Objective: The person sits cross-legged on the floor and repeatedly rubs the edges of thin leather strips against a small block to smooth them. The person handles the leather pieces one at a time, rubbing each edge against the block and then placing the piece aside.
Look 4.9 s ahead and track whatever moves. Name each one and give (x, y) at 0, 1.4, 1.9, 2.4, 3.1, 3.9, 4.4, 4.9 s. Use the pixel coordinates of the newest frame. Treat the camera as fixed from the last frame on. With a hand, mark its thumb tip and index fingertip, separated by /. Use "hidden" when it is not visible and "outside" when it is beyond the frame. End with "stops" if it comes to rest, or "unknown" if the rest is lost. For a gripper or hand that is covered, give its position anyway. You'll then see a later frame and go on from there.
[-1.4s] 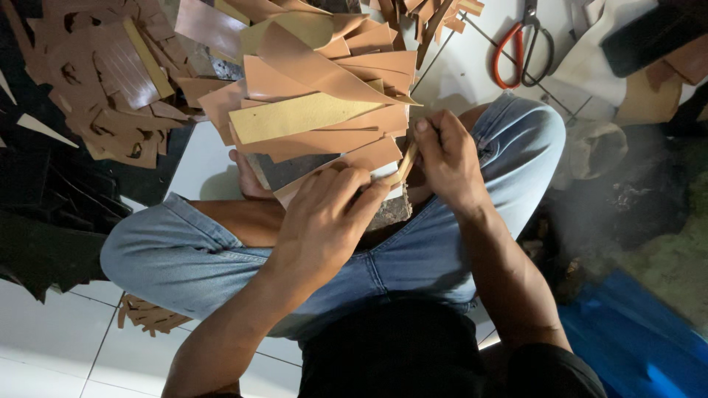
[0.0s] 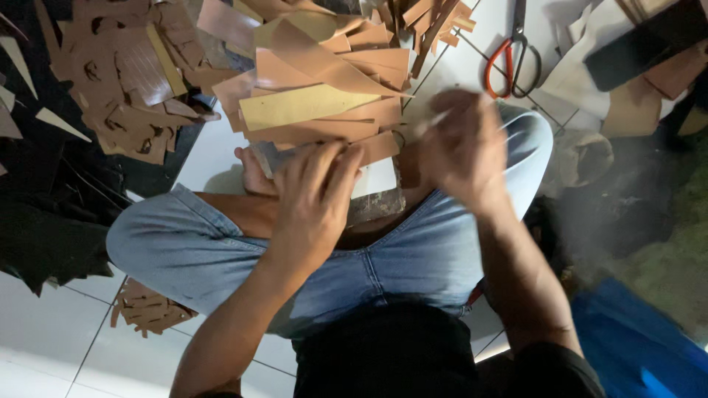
tan leather strip with yellow back: (360, 151) (383, 181) (395, 165) (391, 168) (403, 159) (402, 175) (380, 173) (385, 178)
left hand: (361, 178)/(359, 145) (370, 195)/(375, 178) (373, 189)/(378, 168) (370, 188)/(380, 169) (372, 191)/(384, 165) (392, 190)/(403, 156) (373, 189)/(379, 163) (367, 195)/(380, 170)
right hand: (435, 114)/(447, 103) (412, 186)/(396, 168) (415, 148)/(409, 140) (405, 139)/(405, 145) (417, 116)/(423, 117) (378, 261)/(398, 247) (398, 176)/(393, 155) (415, 183)/(395, 166)

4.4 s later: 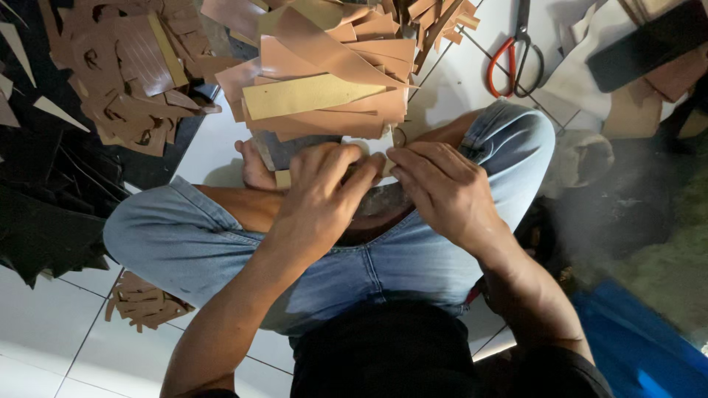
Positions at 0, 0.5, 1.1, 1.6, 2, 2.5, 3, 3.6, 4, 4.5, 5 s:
tan leather strip with yellow back: (382, 167) (386, 171) (392, 158) (393, 161) (399, 153) (400, 150) hidden hidden hidden hidden hidden
tan leather strip with yellow back: (326, 52) (326, 52) (326, 52) (326, 52) (326, 52) (326, 52) (326, 52) (339, 93) (345, 182) (387, 174) (390, 181)
left hand: (375, 183)/(381, 157) (368, 189)/(382, 164) (379, 180)/(388, 161) (372, 183)/(396, 153) (371, 181)/(395, 149) (379, 179)/(394, 150) (343, 155)/(356, 129) (344, 125)/(336, 103) (277, 124)/(290, 107) (375, 189)/(377, 162) (375, 193)/(382, 175)
right hand: (400, 170)/(395, 148) (417, 177)/(397, 160) (408, 136)/(405, 138) (412, 127)/(411, 130) (412, 117)/(416, 127) (412, 111)/(415, 114) (522, 47)/(519, 48) (413, 163)/(385, 147) (416, 191)/(388, 173) (403, 180)/(398, 157) (420, 189)/(399, 167)

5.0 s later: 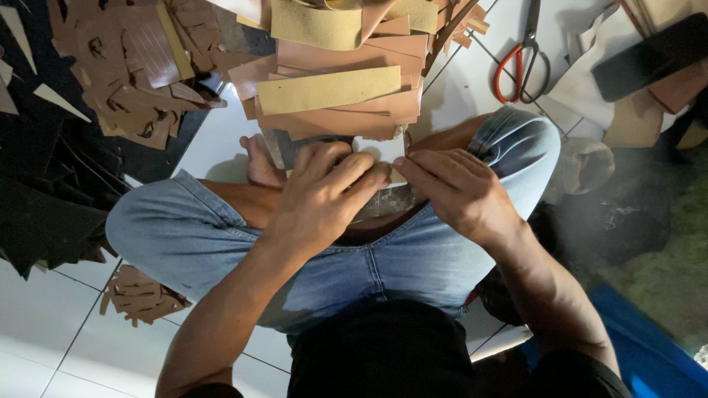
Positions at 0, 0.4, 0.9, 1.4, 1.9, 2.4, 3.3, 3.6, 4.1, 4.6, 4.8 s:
tan leather strip with yellow back: (393, 174) (404, 159) (404, 159) (412, 147) (421, 138) (421, 155) (390, 165) (393, 164) (404, 157) (400, 163) (400, 166)
left hand: (376, 186)/(385, 168) (380, 186)/(389, 162) (375, 183)/(390, 162) (381, 176)/(401, 150) (394, 179)/(405, 153) (414, 181)/(425, 160) (382, 184)/(389, 168) (373, 185)/(389, 164) (386, 181)/(402, 154) (380, 187)/(394, 165) (377, 189)/(392, 167)
right hand: (422, 184)/(402, 160) (426, 147)/(424, 132) (420, 131)/(420, 137) (427, 114)/(430, 125) (456, 99)/(456, 99) (379, 259)/(402, 248) (419, 172)/(408, 154) (412, 174)/(403, 161) (414, 143)/(411, 146) (415, 155)/(411, 155) (412, 147)/(411, 154)

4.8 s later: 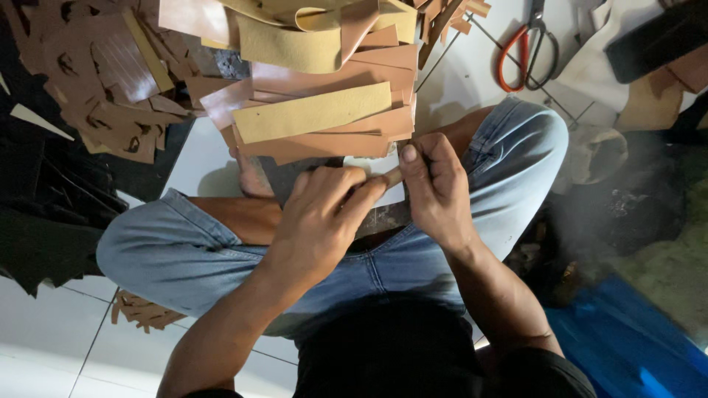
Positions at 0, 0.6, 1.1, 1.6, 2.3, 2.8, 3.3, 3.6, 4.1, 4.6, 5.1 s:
tan leather strip with yellow back: (392, 177) (395, 167) (398, 159) (426, 128) hidden hidden hidden hidden hidden hidden hidden
yellow-backed leather strip: (312, 112) (312, 112) (312, 112) (312, 112) (308, 115) (358, 107) (369, 175) (369, 184) (383, 185) (392, 176) (392, 171)
left hand: (368, 204)/(383, 181) (365, 200)/(388, 171) (370, 195)/(388, 168) (371, 194)/(394, 161) (311, 136)/(324, 113) (324, 107)/(314, 79) (336, 210)/(352, 189) (341, 195)/(347, 171) (372, 199)/(375, 179) (367, 203)/(375, 178) (364, 198)/(380, 179)
right hand: (406, 150)/(406, 156) (408, 129)/(411, 134) (412, 109)/(413, 114) (468, 68)/(467, 69) (453, 104)/(460, 91) (377, 141)/(401, 99) (445, 90)/(438, 68) (403, 179)/(398, 158) (406, 188)/(396, 170) (424, 164)/(418, 146) (409, 134)/(410, 139)

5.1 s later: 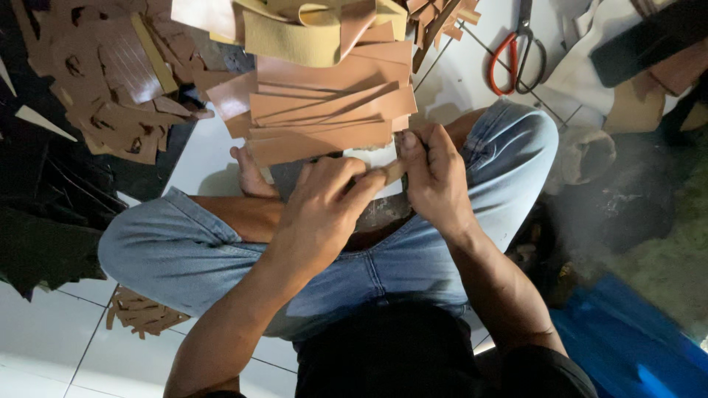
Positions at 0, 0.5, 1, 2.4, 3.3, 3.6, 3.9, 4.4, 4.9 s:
yellow-backed leather strip: (393, 170) (404, 158) (425, 139) (380, 169) (393, 157) (392, 153) (392, 151) (399, 142) (414, 111)
left hand: (366, 196)/(380, 177) (369, 194)/(396, 164) (380, 195)/(400, 156) (363, 190)/(371, 168) (370, 177)/(389, 157) (372, 171)/(391, 153) (378, 172)/(402, 147) (387, 173)/(405, 152) (411, 171)/(422, 143)
right hand: (408, 136)/(409, 141) (423, 114)/(426, 121) (464, 81)/(459, 89) (402, 179)/(393, 157) (408, 132)/(410, 143) (410, 120)/(408, 123) (411, 111)/(415, 118) (410, 105)/(412, 112) (444, 71)/(444, 71)

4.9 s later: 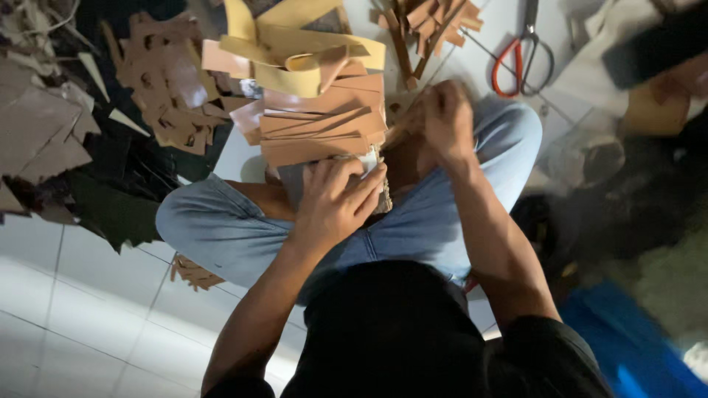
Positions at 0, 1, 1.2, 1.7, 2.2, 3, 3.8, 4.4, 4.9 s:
tan leather strip with yellow back: (315, 150) (343, 138) (344, 152) (379, 162) (388, 162) (389, 156) (402, 144) (444, 134) (394, 152)
left hand: (378, 189)/(383, 168) (343, 172)/(344, 151) (358, 186)/(362, 171) (365, 178)/(368, 159) (374, 180)/(375, 163) (366, 179)/(374, 168) (366, 178)/(381, 156) (388, 183)/(389, 158) (359, 189)/(376, 163)
right hand: (428, 92)/(429, 92) (431, 146)/(431, 138) (399, 162)/(397, 147) (385, 168)/(381, 157) (395, 170)/(386, 163) (395, 141)/(395, 143) (417, 103)/(424, 108) (505, 112)/(500, 119) (401, 186)/(402, 178)

